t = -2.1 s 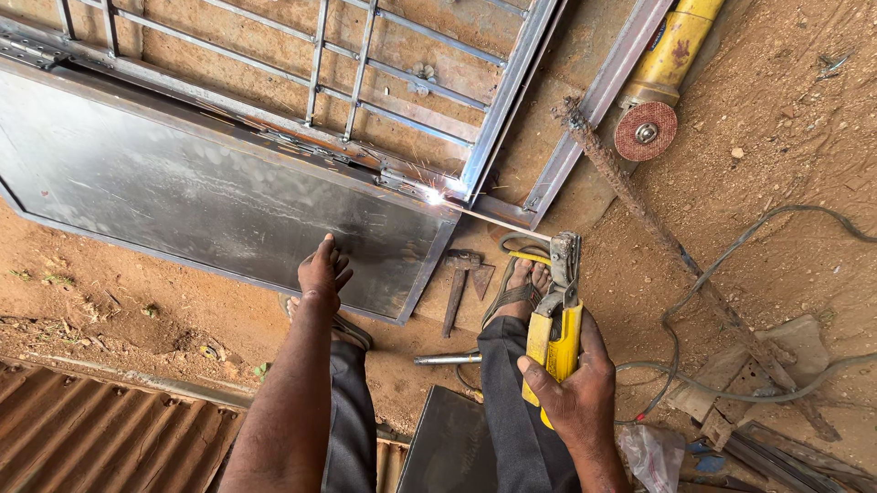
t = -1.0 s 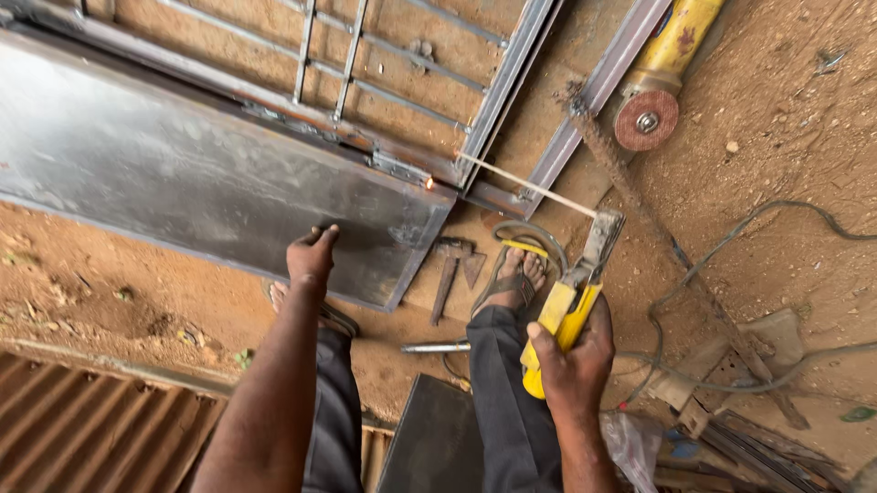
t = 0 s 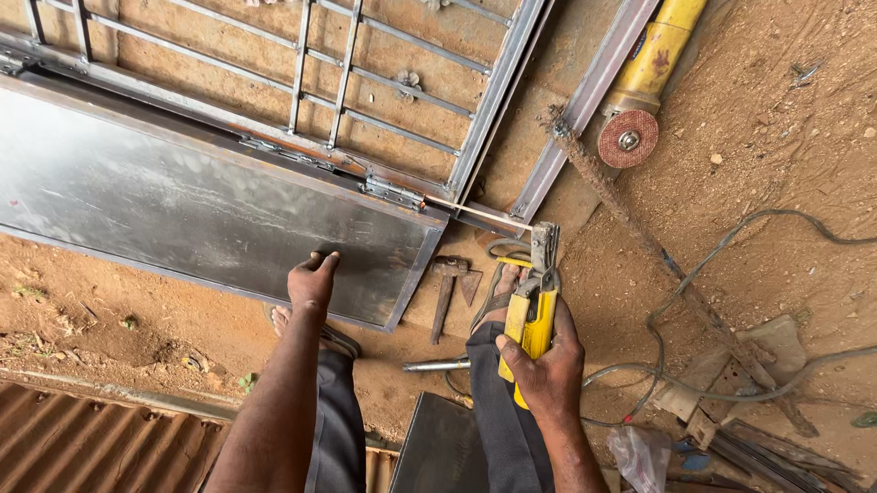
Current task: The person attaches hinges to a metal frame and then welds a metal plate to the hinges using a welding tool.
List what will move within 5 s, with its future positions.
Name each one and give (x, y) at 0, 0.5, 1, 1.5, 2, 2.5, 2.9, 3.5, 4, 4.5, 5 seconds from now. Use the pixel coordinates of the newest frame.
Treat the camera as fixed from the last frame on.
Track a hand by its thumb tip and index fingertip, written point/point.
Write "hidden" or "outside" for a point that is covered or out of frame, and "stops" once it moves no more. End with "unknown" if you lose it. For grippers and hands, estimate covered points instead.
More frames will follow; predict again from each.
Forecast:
yellow electrode holder with welding rod: (533, 310) (550, 309) (529, 308) (529, 308) (524, 308) (527, 311) (545, 328) (559, 337) (562, 349) (561, 369) (558, 366)
framed sheet metal panel: (199, 199) (199, 199) (199, 199) (199, 199) (199, 199) (199, 199) (199, 199) (199, 199) (243, 228) (264, 231) (268, 230)
left hand: (336, 255)/(320, 257) (336, 255)/(319, 257) (334, 254)/(316, 258) (333, 251)/(315, 255) (333, 254)/(317, 259) (334, 255)/(322, 262) (337, 258)/(325, 265) (334, 261)/(320, 252) (316, 295)/(303, 292) (295, 286)/(292, 292) (305, 291)/(306, 296)
right hand: (501, 336)/(525, 298) (525, 328)/(541, 298) (501, 330)/(521, 296) (500, 332)/(524, 296) (495, 331)/(515, 302) (497, 334)/(518, 304) (517, 352)/(545, 316) (515, 360)/(567, 323) (515, 374)/(565, 339) (510, 389)/(577, 355) (504, 386)/(566, 358)

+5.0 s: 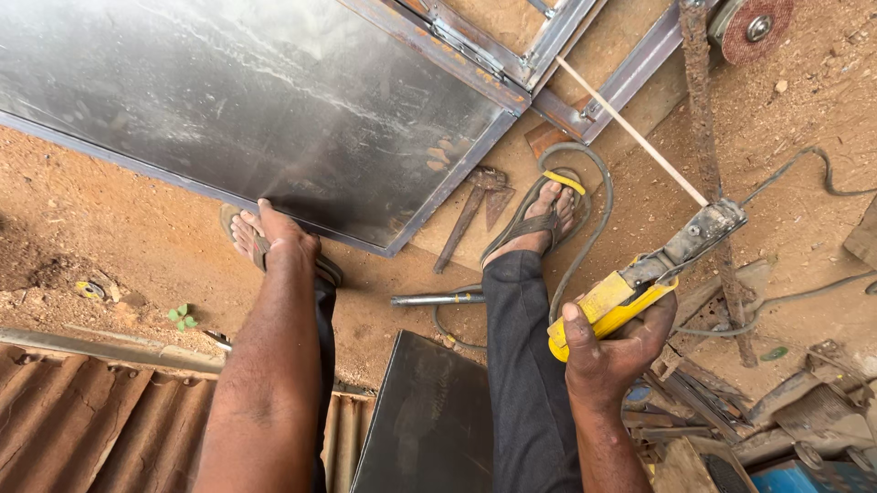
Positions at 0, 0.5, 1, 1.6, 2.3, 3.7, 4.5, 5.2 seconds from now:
yellow electrode holder with welding rod: (636, 285) (654, 279) (641, 283) (620, 283) (611, 278) (612, 270) (607, 271) (603, 270)
framed sheet metal panel: (254, 96) (235, 106) (328, 130) (312, 116) (268, 63) (286, 47) stops
left hand: (262, 205)/(258, 214) (242, 243)/(279, 240) (245, 276)/(251, 289) (238, 273)/(251, 279) (237, 271)/(253, 281) (233, 264)/(237, 281) stops
right hand: (573, 305)/(636, 278) (593, 292)/(656, 268) (587, 312)/(640, 278) (568, 314)/(619, 275) (564, 307)/(613, 264) (566, 302)/(609, 257) stops

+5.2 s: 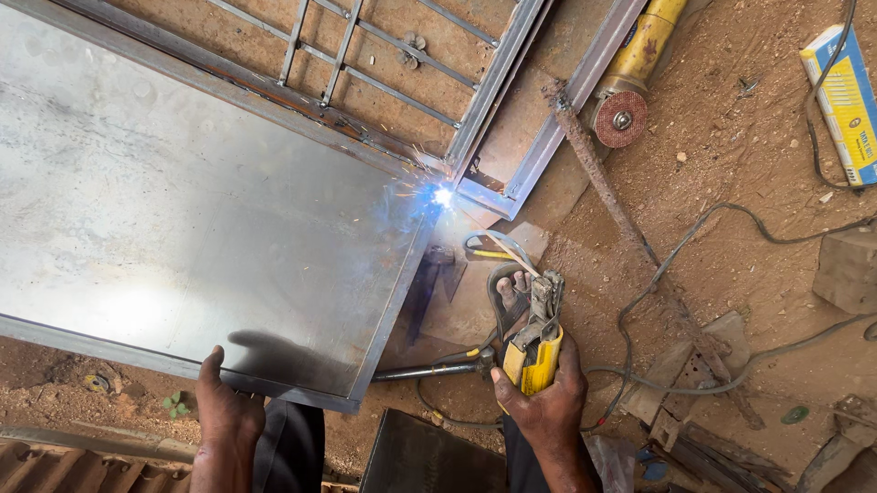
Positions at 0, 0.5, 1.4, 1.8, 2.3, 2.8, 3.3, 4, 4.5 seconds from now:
yellow electrode holder with welding rod: (536, 340) (559, 343) (501, 341) (497, 342) (502, 342) (498, 341) stops
framed sheet metal panel: (203, 216) (183, 217) (161, 207) (147, 215) (126, 212) (123, 211) (120, 207) (118, 204) (112, 202)
left hand: (214, 355)/(228, 364) (204, 352)/(237, 348) (194, 334)/(223, 333) (192, 344)/(216, 350) (195, 343)/(226, 346) (193, 340)/(219, 348) (187, 341)/(213, 348) stops
right hand: (496, 372)/(539, 327) (521, 356)/(552, 328) (475, 349)/(495, 325) (472, 352)/(492, 325) (476, 352)/(492, 322) (478, 350)/(490, 326) (476, 349)/(483, 333) stops

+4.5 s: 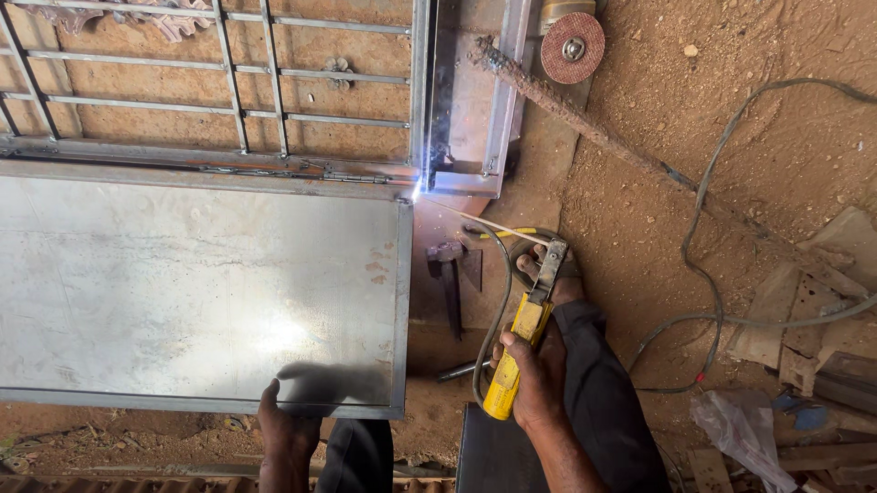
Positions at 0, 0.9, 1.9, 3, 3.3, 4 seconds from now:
yellow electrode holder with welding rod: (526, 325) (526, 327) (527, 326) (528, 316) (528, 314) (579, 299)
framed sheet metal panel: (192, 290) (198, 289) (200, 292) (201, 289) (201, 287) (360, 344)
left hand: (272, 385)/(302, 384) (274, 383)/(302, 389) (276, 385)/(310, 377) (283, 381)/(311, 376) (283, 383)/(311, 391) (300, 405)/(313, 396)
right hand: (508, 337)/(515, 318) (506, 337)/(513, 320) (508, 338)/(515, 316) (503, 329)/(517, 309) (503, 331)/(516, 305) (557, 339)/(581, 274)

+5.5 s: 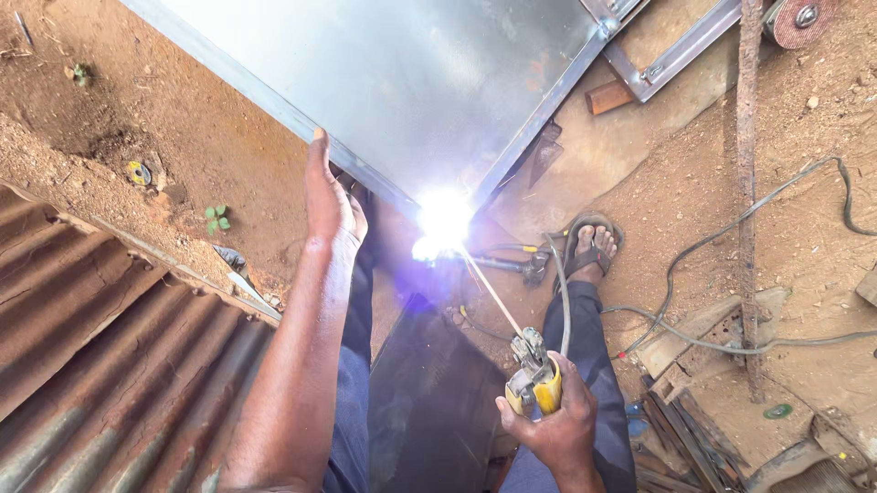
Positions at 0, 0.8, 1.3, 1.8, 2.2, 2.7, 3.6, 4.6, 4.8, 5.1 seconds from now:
yellow electrode holder with welding rod: (533, 377) (532, 371) (533, 368) (529, 363) (530, 366) (565, 375) (570, 369) (502, 320) stops
framed sheet metal panel: (391, 75) (407, 88) (411, 89) (410, 84) (412, 87) (407, 88) outside outside stops
left hand: (314, 136)/(332, 128) (318, 126)/(326, 133) (322, 122)/(340, 128) (319, 118)/(330, 128) (318, 118)/(328, 117) (327, 106)/(325, 119) outside outside outside outside
right hand: (502, 396)/(548, 351) (501, 392)/(544, 350) (501, 392)/(543, 349) (499, 387)/(541, 345) (500, 388)/(543, 347) (511, 385)/(547, 361) (531, 388)/(562, 334) (461, 343)/(497, 296) (464, 338)/(496, 294) (465, 337)/(497, 292)

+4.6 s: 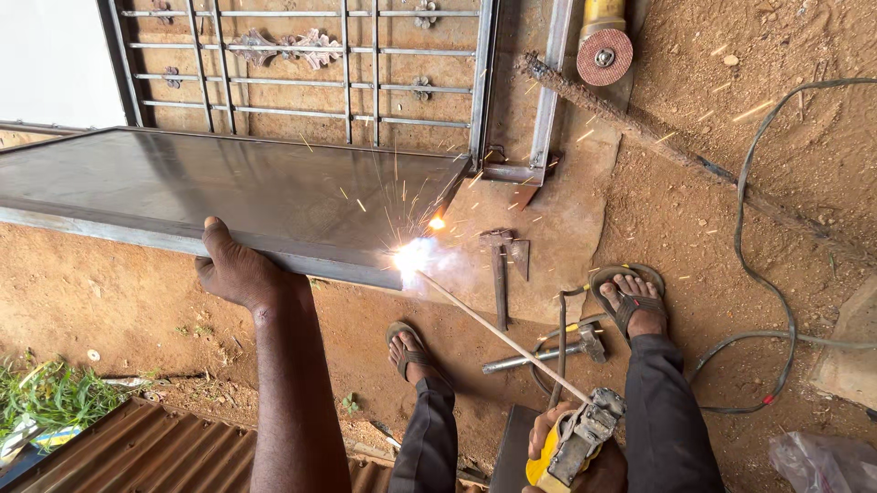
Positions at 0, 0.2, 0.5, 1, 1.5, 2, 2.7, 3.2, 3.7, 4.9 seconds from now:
yellow electrode holder with welding rod: (573, 442) (573, 445) (575, 444) (573, 442) (570, 440) (569, 440) (567, 441) (581, 437) (570, 435) (556, 420)
framed sheet metal panel: (233, 194) (234, 196) (234, 194) (234, 196) (234, 194) (237, 193) (235, 191) (242, 192) (268, 191) (235, 194)
left hand: (206, 223)/(218, 224) (205, 221)/(219, 222) (211, 221)/(220, 227) (208, 221)/(219, 223) (204, 218)/(215, 214) (207, 216)/(223, 212) (208, 216)/(221, 213) (209, 213)/(224, 218) (216, 207)/(222, 207) (202, 214)/(215, 213)

